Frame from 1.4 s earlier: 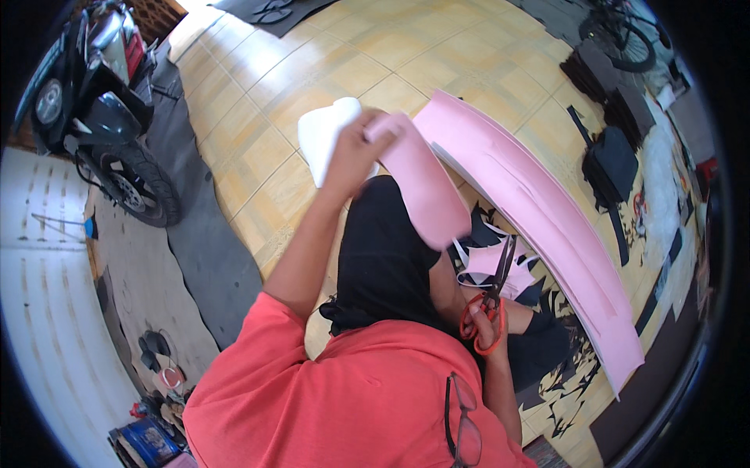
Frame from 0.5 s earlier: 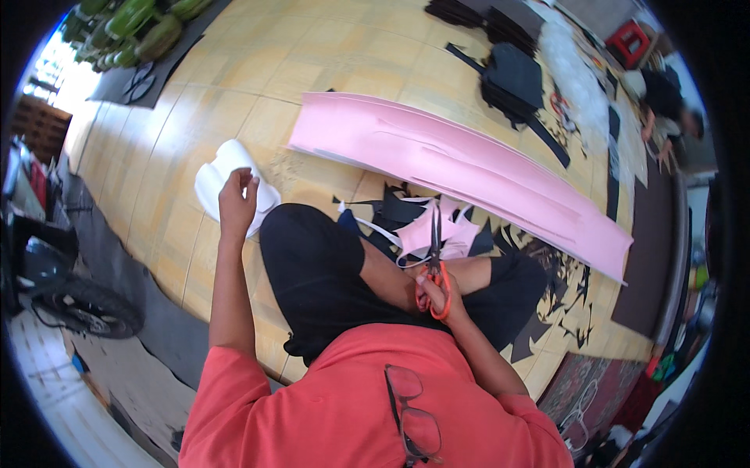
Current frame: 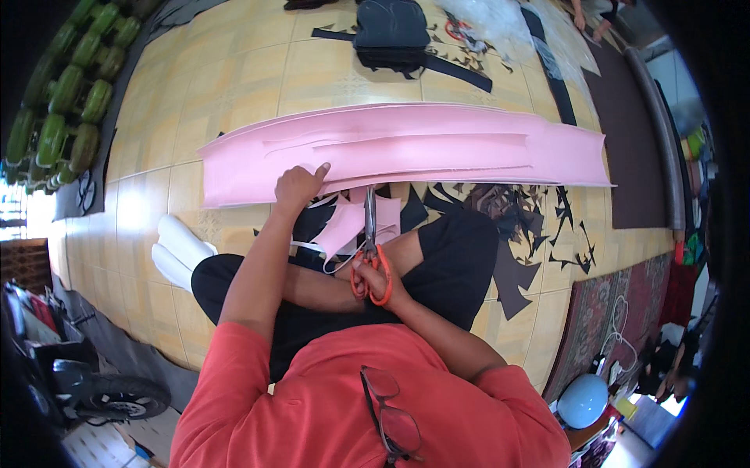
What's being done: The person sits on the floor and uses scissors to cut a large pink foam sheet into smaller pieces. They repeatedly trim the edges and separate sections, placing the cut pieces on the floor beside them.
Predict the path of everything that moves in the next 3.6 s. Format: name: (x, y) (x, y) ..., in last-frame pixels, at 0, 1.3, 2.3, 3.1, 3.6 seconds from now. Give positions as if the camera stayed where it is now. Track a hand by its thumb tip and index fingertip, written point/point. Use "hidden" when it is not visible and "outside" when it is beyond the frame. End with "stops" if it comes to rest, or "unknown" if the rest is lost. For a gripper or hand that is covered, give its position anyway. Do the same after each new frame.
orange-handled scissors: (370, 252) (405, 251) (402, 268) (449, 303) (436, 293)
pink foam strip: (410, 172) (435, 170) (457, 194) (483, 241) (461, 229)
left hand: (326, 177)/(303, 179) (392, 161)/(401, 169) (358, 164)/(363, 158) (430, 218)/(420, 194) (392, 197)/(385, 177)
right hand: (356, 263)/(360, 268) (387, 253)/(386, 255) (385, 274)/(391, 272) (430, 310)/(434, 309) (420, 303)/(424, 300)

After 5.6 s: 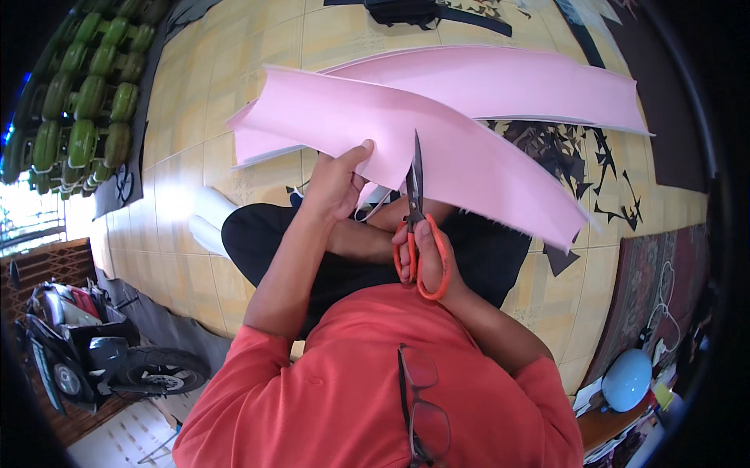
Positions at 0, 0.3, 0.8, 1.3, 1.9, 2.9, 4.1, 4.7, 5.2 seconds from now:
orange-handled scissors: (416, 222) (416, 215) (413, 219) (417, 217) (423, 199) (432, 223) (377, 134) (366, 121) (387, 118)
pink foam strip: (410, 135) (393, 133) (384, 132) (368, 122) (356, 107) (328, 106) (315, 123) (303, 135) (417, 169)
left hand: (370, 143)/(366, 128) (364, 146)/(361, 129) (357, 146)/(360, 132) (354, 150)/(358, 136) (357, 167)/(364, 148) (301, 130)/(312, 118) (296, 149)/(293, 114) (290, 177)/(302, 141) (318, 177)/(327, 158)
right hand: (424, 219)/(401, 243) (430, 206)/(398, 237) (419, 219)/(405, 247) (411, 226)/(416, 245) (406, 211)/(416, 221) (394, 207)/(401, 197) (366, 145)/(387, 167) (362, 128)/(384, 159) (366, 144)/(360, 144)

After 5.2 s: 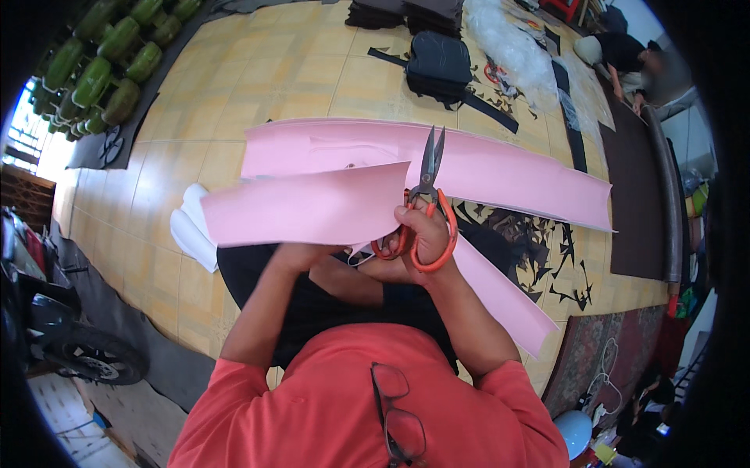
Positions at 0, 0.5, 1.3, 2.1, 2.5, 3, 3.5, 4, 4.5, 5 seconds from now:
orange-handled scissors: (424, 195) (398, 234) (392, 248) (391, 246) (390, 246) (389, 253) (408, 274) (375, 211) (387, 241) (388, 236)
pink foam insole cutout: (311, 208) (302, 175) (306, 162) (331, 174) (340, 185) (325, 208) (343, 219) (350, 244) (347, 255) (322, 268)
left hand: (348, 225)/(356, 209) (337, 195)/(334, 177) (332, 201)/(327, 178) (336, 231)/(341, 211) (342, 245)/(345, 220) (327, 194)/(332, 182) (344, 207)/(346, 192) (345, 210)/(352, 204) (344, 200)/(351, 193) (348, 219)/(351, 211)
right hand: (402, 211)/(393, 208) (385, 242)/(384, 235) (387, 259)/(389, 266) (382, 258)/(383, 255) (378, 256)/(385, 254) (382, 266)/(387, 277) (384, 267)/(378, 264) (380, 268)/(373, 271) (372, 256)/(370, 256) (379, 252)/(386, 246)

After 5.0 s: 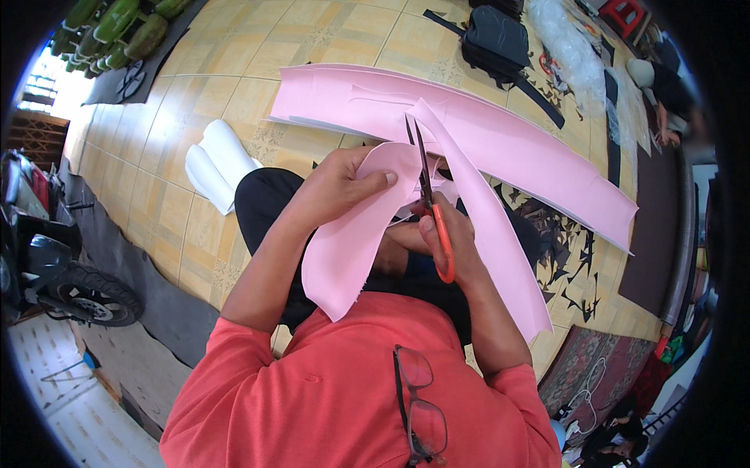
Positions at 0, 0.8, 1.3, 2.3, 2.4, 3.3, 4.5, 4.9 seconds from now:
orange-handled scissors: (430, 204) (427, 207) (399, 213) (435, 261) (439, 267) (515, 277) (482, 216) (476, 222)
pink foam strip: (491, 222) (491, 222) (491, 222) (491, 222) (498, 247) (493, 209) (486, 122) (480, 126)
pink foam insole cutout: (357, 228) (300, 234) (152, 137) (213, 173) stops
left hand: (393, 178)/(396, 169) (323, 181)/(328, 168) (158, 148)/(153, 142) (422, 206)/(426, 212) (453, 215)/(459, 239) (420, 171)/(450, 180) (470, 150)/(461, 126) (464, 155)/(455, 134)
right hand: (418, 219)/(425, 214) (427, 210)/(417, 232) (404, 219)/(394, 234) (427, 278)/(416, 283) (431, 285)/(423, 286) (510, 274)/(497, 283) (474, 220)/(468, 214) (471, 228)/(453, 234)

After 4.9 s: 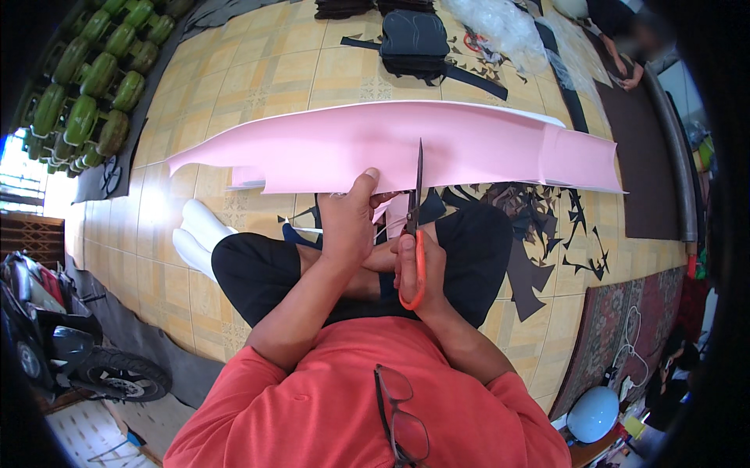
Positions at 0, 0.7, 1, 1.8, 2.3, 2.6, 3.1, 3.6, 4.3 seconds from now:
orange-handled scissors: (415, 229) (408, 239) (411, 240) (401, 245) (404, 244) (405, 242) (401, 225) (393, 226) (404, 206)
pink foam strip: (369, 143) (370, 159) (377, 166) (348, 167) (346, 178) (342, 186) (329, 177) (323, 177) (329, 196)
left hand: (374, 173)/(364, 156) (351, 169)/(350, 159) (360, 171)/(359, 168) (343, 187)/(348, 184) (347, 200)/(347, 191) (341, 212)/(341, 196) (332, 226)/(331, 199) (333, 234)/(334, 211) (331, 240)/(334, 220)
right hand: (408, 237)/(400, 248) (418, 242)/(393, 260) (413, 245)/(392, 262) (399, 253)/(387, 260) (397, 251)/(395, 263) (395, 249)/(398, 259) (388, 237)/(399, 249) (384, 238)/(388, 254) (377, 228)/(370, 219)

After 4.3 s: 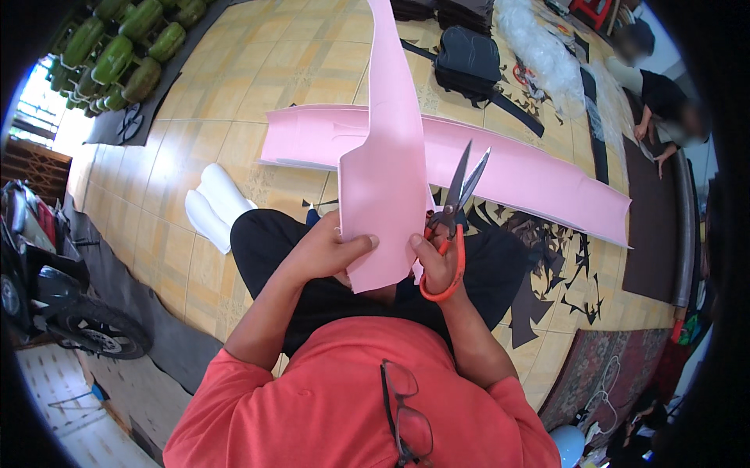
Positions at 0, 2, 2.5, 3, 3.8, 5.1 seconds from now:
orange-handled scissors: (448, 219) (444, 240) (442, 248) (452, 224) (414, 254) (421, 267)
pink foam strip: (384, 193) (365, 225) (342, 229) (380, 201) (345, 156) (360, 190)
left hand: (374, 236)/(377, 217) (320, 239)/(333, 225) (311, 228)/(316, 219) (343, 190)/(332, 182) (355, 193)/(354, 184) (348, 184)/(352, 175)
right hand: (419, 235)/(412, 224) (437, 250)/(442, 262) (439, 261)/(450, 269) (428, 239)/(420, 227) (401, 267)/(406, 260) (401, 265)/(400, 269)

